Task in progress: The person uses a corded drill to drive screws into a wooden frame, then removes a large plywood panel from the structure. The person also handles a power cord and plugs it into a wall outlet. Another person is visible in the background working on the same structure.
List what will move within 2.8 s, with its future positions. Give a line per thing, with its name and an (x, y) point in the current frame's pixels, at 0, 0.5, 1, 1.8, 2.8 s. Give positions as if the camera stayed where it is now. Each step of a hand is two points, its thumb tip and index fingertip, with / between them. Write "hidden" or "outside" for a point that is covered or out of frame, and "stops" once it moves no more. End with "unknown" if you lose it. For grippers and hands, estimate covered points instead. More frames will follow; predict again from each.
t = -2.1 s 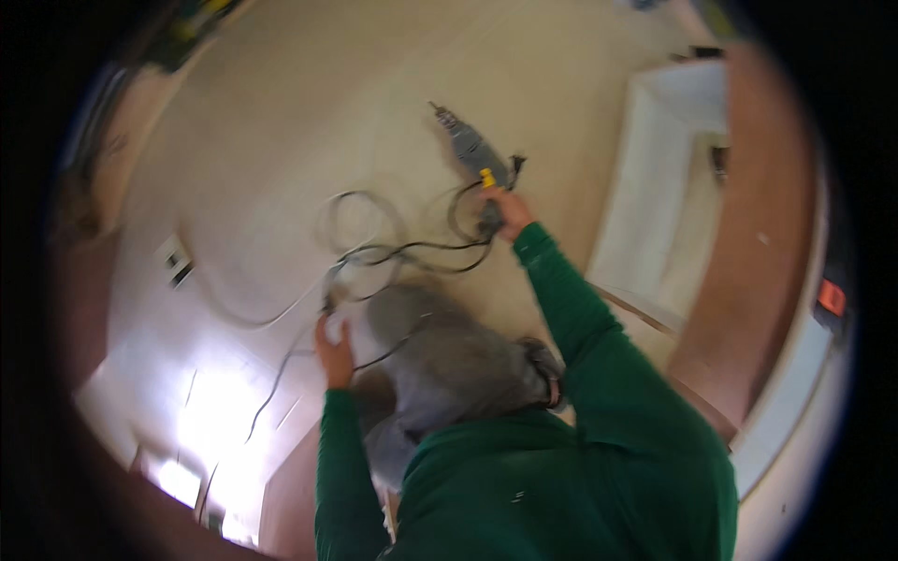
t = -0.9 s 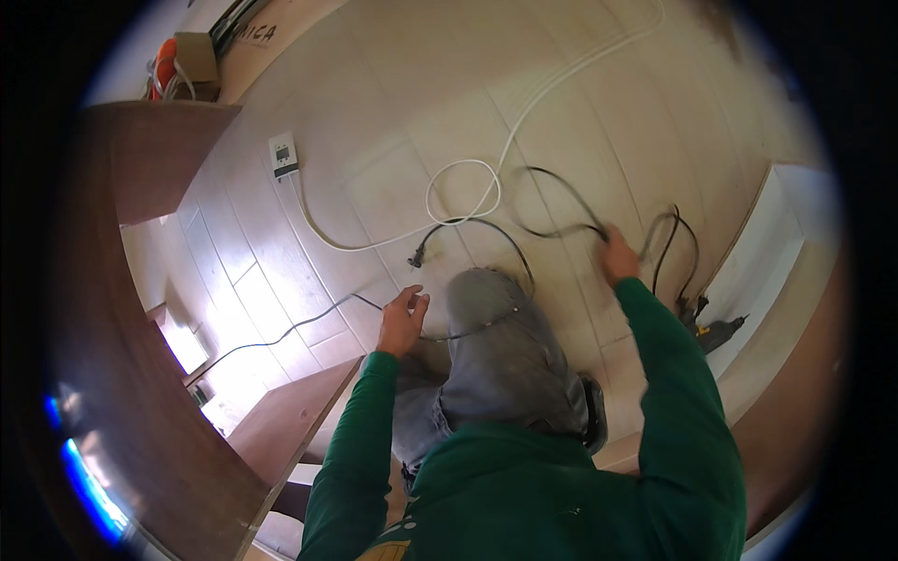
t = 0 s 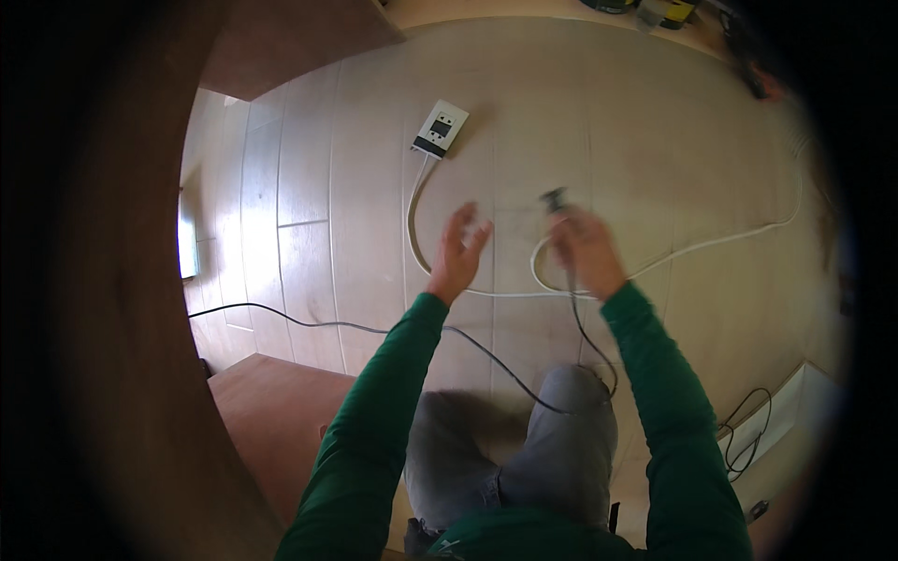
black power cord with plug: (556, 202) (458, 124) (446, 116) (482, 96) (564, 196)
white extension socket with cable: (441, 129) (441, 129) (441, 129) (429, 140) (442, 152)
left hand: (485, 229)/(467, 208) (435, 197)/(420, 179) (431, 200)/(423, 183) stops
right hand: (564, 220)/(556, 223) (463, 125)/(479, 125) (449, 115)/(460, 112) (436, 117)/(440, 118) (446, 134)/(449, 133)

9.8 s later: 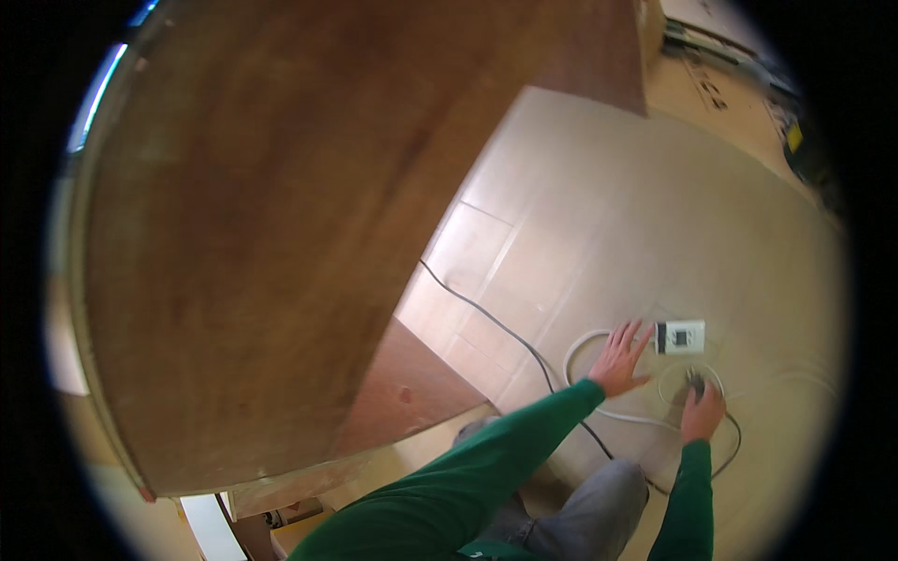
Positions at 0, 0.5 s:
black power cord with plug: (696, 384) (685, 407)
left hand: (647, 373)/(647, 323) (510, 439)/(499, 411)
right hand: (694, 391)/(707, 381) (683, 417)/(696, 406)

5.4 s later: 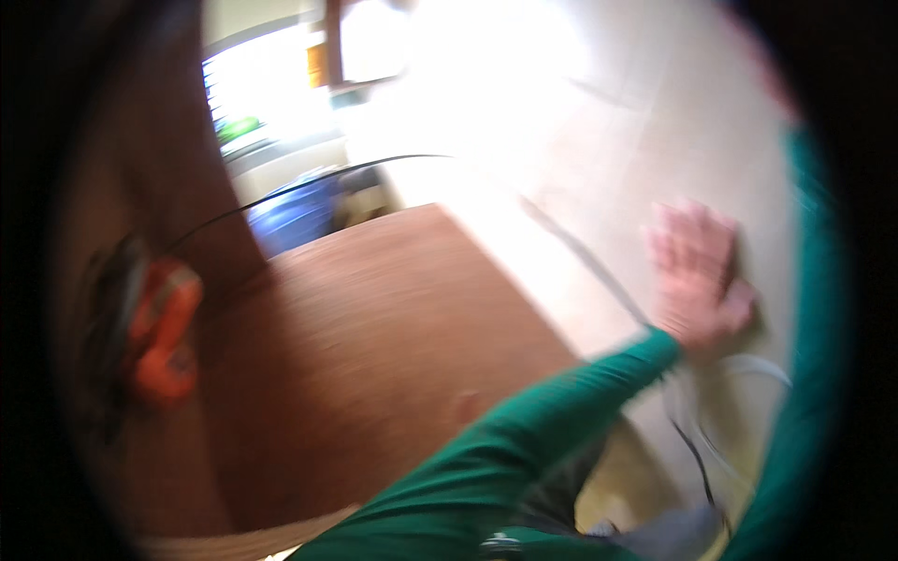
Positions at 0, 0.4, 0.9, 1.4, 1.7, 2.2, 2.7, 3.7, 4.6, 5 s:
black power cord with plug: (596, 266) (596, 266) (805, 448) (827, 406) (822, 415) (817, 422) (814, 440) (820, 525) (785, 484) outside
white extension socket with cable: hidden (846, 413) (844, 406) (808, 421) (809, 416) (809, 417) (806, 415) (801, 412) (799, 425) (769, 374)
left hand: (729, 290)/(712, 215) (714, 238)/(681, 180) (812, 395)/(847, 349) (781, 410)/(810, 368) (779, 405)/(811, 365) (779, 408)/(811, 366) (779, 409)/(813, 367) (777, 407)/(812, 367) (769, 415)/(802, 383) (609, 472)/(613, 440)
right hand: (678, 19)/(685, 3) (829, 447)/(855, 443) (798, 487)/(811, 474) (819, 437)/(821, 437) (815, 435)/(820, 435) (811, 421)/(819, 424) (818, 419)/(821, 418) (810, 414)/(815, 413) (810, 396)/(817, 400) (723, 444)/(761, 422)

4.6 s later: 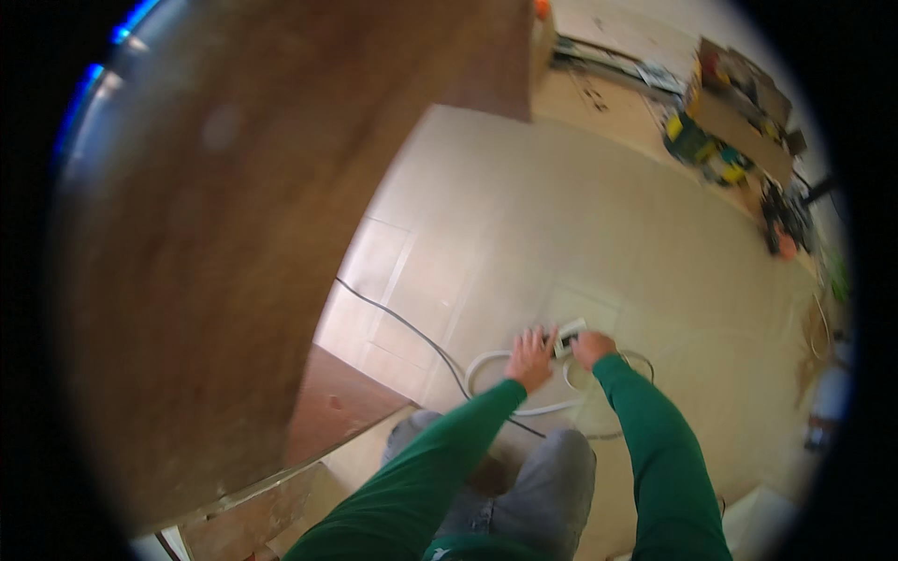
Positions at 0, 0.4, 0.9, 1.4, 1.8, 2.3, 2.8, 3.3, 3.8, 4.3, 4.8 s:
black power cord with plug: (572, 339) (548, 307) stops
white extension socket with cable: (565, 338) (522, 313) stops
large plywood panel: hidden hidden hidden hidden hidden hidden outside (584, 6) outside (820, 163) (759, 138)
left hand: (551, 363)/(553, 327) (466, 464)/(454, 438) (499, 498)/(495, 471) (661, 465)/(649, 436) (845, 409)/(799, 413) unknown
right hand: (570, 342)/(580, 347) (525, 365)/(537, 340) (681, 440)/(685, 430) (697, 428)/(709, 403) (795, 491)/(792, 473) unknown

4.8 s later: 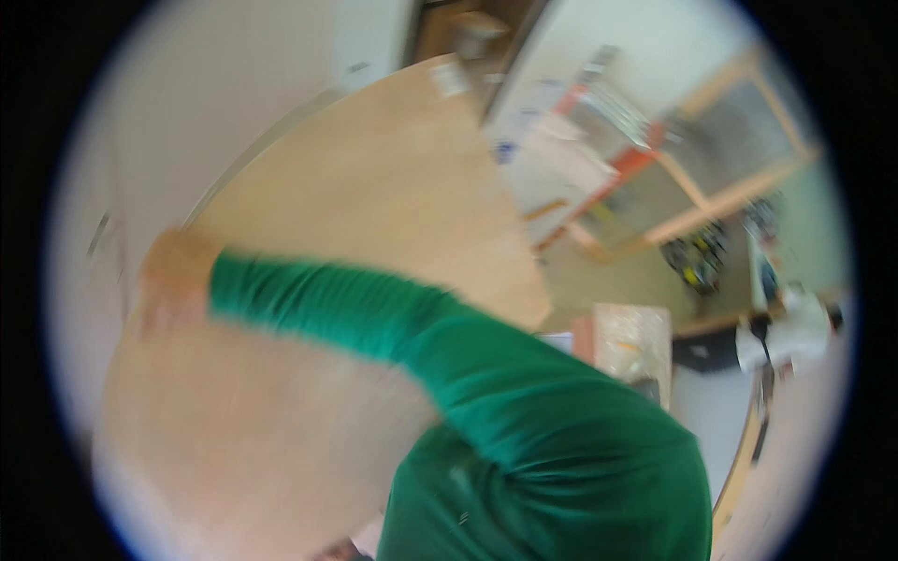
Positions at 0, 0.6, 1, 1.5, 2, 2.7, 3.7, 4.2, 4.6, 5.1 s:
large plywood panel: (316, 365) (289, 387) (274, 402) (354, 347) (377, 362) (389, 345) (356, 345) (347, 340) (339, 336) (267, 378)
left hand: (261, 512)/(272, 488) (321, 509)/(323, 490) (314, 513)/(313, 491) (340, 488)/(339, 475) (352, 515)/(346, 511) (373, 482)/(363, 479) (336, 512)/(332, 510) (348, 519)/(345, 520) (302, 515)/(291, 514) (279, 506)/(284, 485)
right hand: (164, 313)/(175, 280) (299, 214)/(321, 200) (290, 236)/(306, 223) (287, 231)/(305, 215) (315, 261)/(331, 241) (526, 210)/(546, 187) (572, 456)/(575, 445) (594, 399)/(594, 392) (614, 379)/(619, 381) (550, 259)/(550, 264)

